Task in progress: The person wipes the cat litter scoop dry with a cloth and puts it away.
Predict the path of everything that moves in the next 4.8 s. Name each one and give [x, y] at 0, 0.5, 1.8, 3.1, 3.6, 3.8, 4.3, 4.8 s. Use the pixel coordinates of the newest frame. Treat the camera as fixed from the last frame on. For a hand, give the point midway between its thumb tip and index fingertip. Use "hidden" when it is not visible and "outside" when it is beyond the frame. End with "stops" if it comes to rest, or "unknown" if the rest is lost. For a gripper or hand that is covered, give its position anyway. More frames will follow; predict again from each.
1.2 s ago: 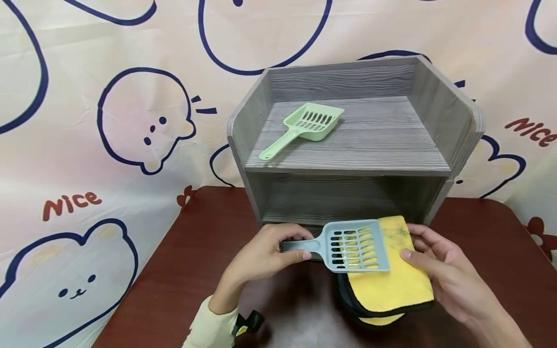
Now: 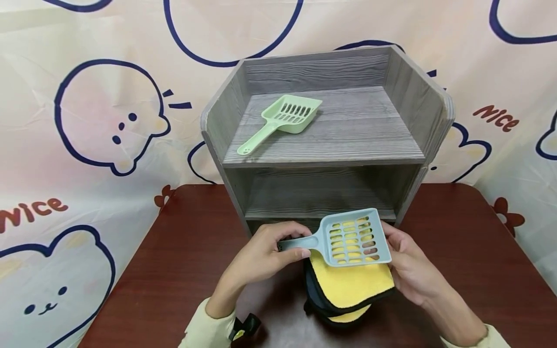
light blue litter scoop: [345, 239] [335, 238] [335, 250] [339, 251] [333, 247] [334, 248] [343, 248] [345, 251]
yellow cloth with black trim: [350, 277] [367, 271] [378, 258] [372, 259] [384, 255] [383, 255] [361, 267] [358, 269]
left hand: [306, 247] [297, 245] [296, 253] [298, 252] [294, 251] [295, 252] [302, 251] [304, 252]
right hand: [359, 231] [369, 229] [377, 228] [369, 231] [382, 224] [380, 225] [365, 229] [362, 231]

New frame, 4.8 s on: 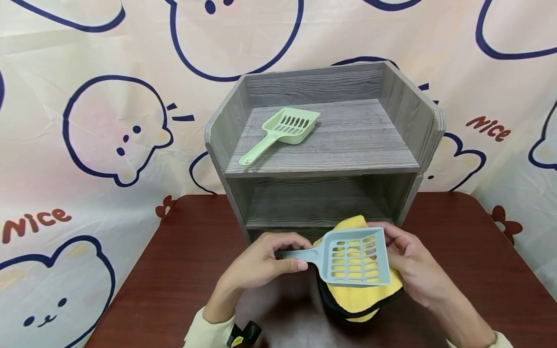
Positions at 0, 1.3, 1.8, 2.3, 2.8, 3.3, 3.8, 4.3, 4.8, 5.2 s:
light blue litter scoop: [345, 257] [337, 257] [348, 259] [350, 259] [337, 255] [324, 242] [319, 228] [319, 229] [323, 232] [326, 226]
yellow cloth with black trim: [358, 276] [376, 270] [355, 280] [353, 280] [382, 266] [394, 258] [395, 261] [391, 274] [384, 277] [371, 277]
left hand: [305, 259] [299, 260] [307, 261] [308, 261] [297, 258] [288, 249] [282, 241] [284, 241] [289, 243] [294, 240]
right hand: [361, 238] [370, 240] [358, 243] [358, 244] [375, 236] [391, 228] [395, 233] [391, 253] [380, 257] [365, 257]

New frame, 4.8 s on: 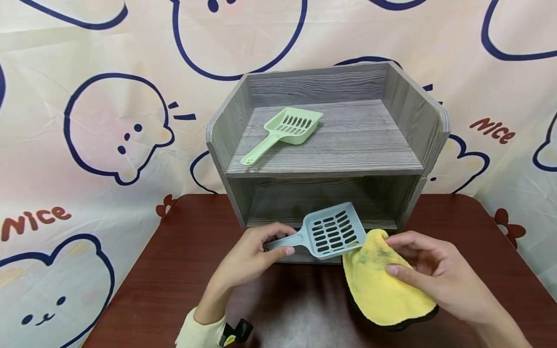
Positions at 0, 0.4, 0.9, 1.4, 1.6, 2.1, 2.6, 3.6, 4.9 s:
light blue litter scoop: [325, 233] [328, 228] [337, 225] [324, 222] [319, 222] [323, 224] [336, 222] [324, 222] [333, 227]
yellow cloth with black trim: [386, 280] [373, 279] [361, 286] [367, 276] [376, 272] [376, 275] [359, 284] [373, 272] [361, 287]
left hand: [290, 244] [295, 241] [304, 240] [290, 236] [286, 236] [289, 238] [302, 237] [290, 236] [300, 242]
right hand: [383, 259] [367, 259] [352, 265] [372, 253] [380, 250] [375, 253] [355, 261] [376, 250] [356, 262]

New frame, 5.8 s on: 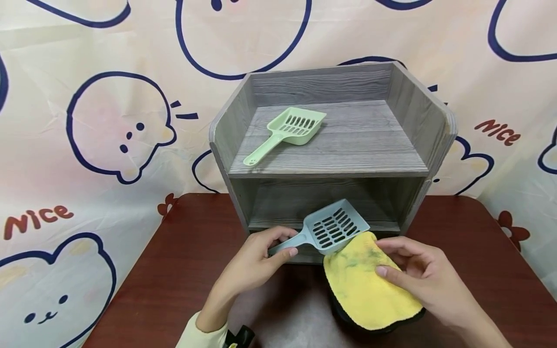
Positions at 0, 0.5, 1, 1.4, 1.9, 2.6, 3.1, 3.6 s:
light blue litter scoop: [328, 229] [317, 227] [318, 224] [317, 212] [330, 215] [344, 160] [355, 137] [357, 136]
yellow cloth with black trim: [370, 283] [389, 290] [386, 301] [384, 304] [386, 302] [384, 304] [381, 309] [387, 316]
left hand: [293, 244] [281, 249] [277, 246] [275, 235] [283, 232] [306, 177] [323, 150] [330, 146]
right hand: [372, 259] [392, 257] [386, 269] [384, 272] [386, 270] [385, 273] [384, 280] [401, 293]

